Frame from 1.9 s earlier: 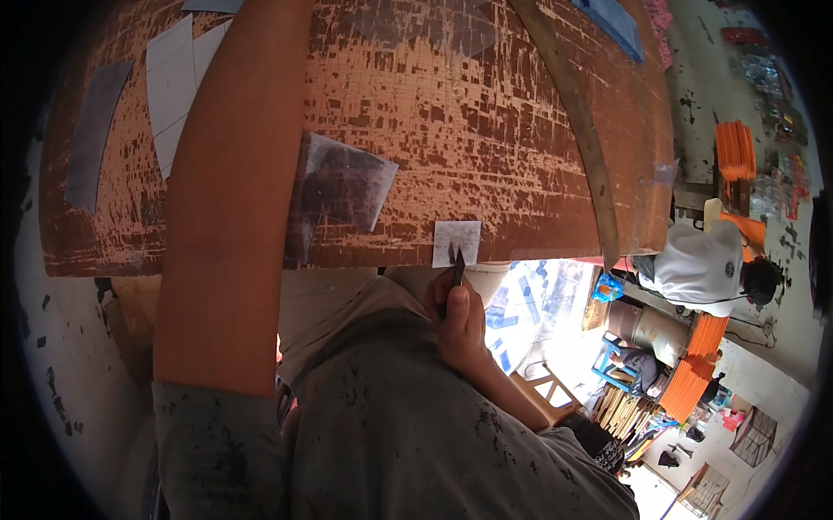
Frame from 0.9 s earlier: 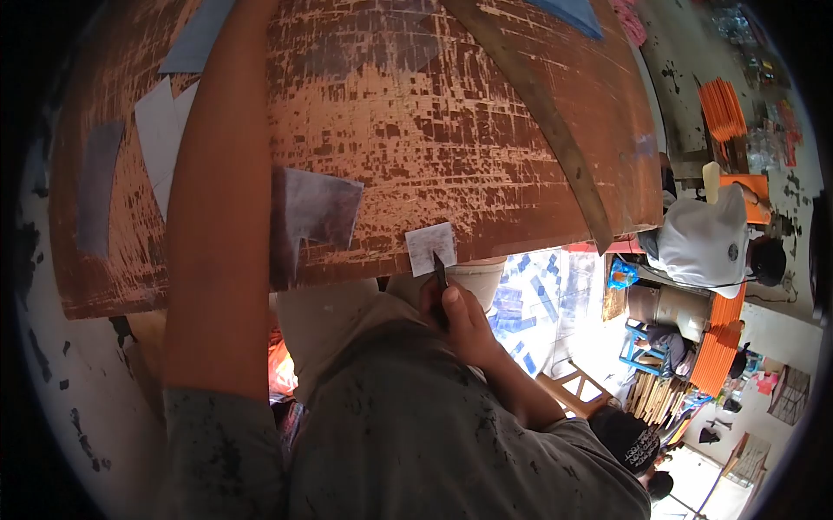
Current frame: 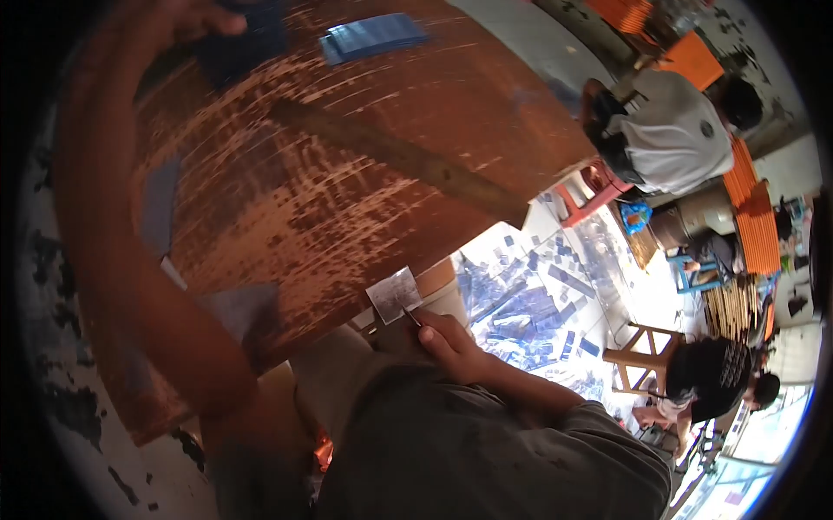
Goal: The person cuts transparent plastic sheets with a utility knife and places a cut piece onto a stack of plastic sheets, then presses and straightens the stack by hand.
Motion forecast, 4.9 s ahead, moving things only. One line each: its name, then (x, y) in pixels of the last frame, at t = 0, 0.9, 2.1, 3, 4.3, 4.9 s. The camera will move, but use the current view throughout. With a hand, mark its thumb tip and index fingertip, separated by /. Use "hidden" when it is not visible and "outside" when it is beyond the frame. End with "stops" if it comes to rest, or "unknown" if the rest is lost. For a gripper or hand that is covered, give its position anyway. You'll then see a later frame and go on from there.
red utility knife: (422, 326) (428, 345) (448, 325) (465, 299) (474, 195) (463, 184)
small square plastic offcut: (394, 295) (395, 317) (387, 321) hidden hidden hidden
bundle of T-shaped transparent plastic sheets: (241, 312) (241, 312) (241, 312) (241, 312) (238, 201) (256, 160)
left hand: outside (383, 330)/(389, 335) (364, 323)/(378, 351) (265, 358)/(259, 354) (233, 212)/(214, 185) (270, 167)/(237, 180)
right hand: (422, 327)/(408, 333) (416, 364)/(422, 340) (401, 340)/(411, 339) (421, 318)/(434, 320) (468, 206)/(479, 178) (470, 192)/(476, 166)

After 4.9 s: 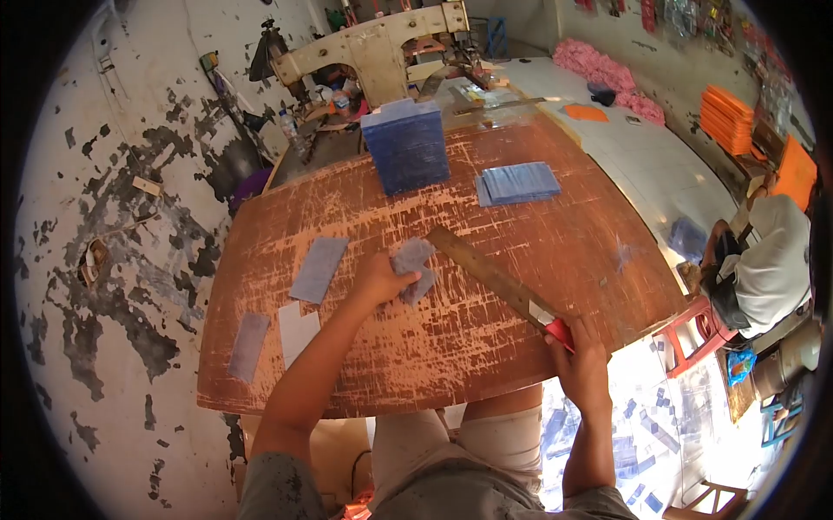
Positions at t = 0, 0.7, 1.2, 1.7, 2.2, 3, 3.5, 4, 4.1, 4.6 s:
red utility knife: (557, 330) (562, 311) (568, 302) stops
bundle of T-shaped transparent plastic sheets: (411, 270) (406, 272) (404, 272) (404, 275) (384, 315) (400, 373) (408, 366) stops
left hand: (421, 280)/(393, 279) (417, 275)/(395, 262) (418, 276)/(393, 252) (417, 276)/(392, 253) (380, 306)/(369, 281) (378, 382)/(368, 363) (383, 379)/(377, 361) (379, 380)/(373, 364) (376, 380)/(369, 367) (371, 378)/(367, 369)
right hand: (554, 338)/(564, 319) (563, 322)/(570, 304) (560, 306)/(570, 290) (561, 306)/(573, 290) (448, 400)/(463, 363) (442, 376)/(433, 363) (438, 376)/(424, 352) (436, 376)/(428, 358) (436, 375)/(430, 360) (435, 372)/(439, 349)

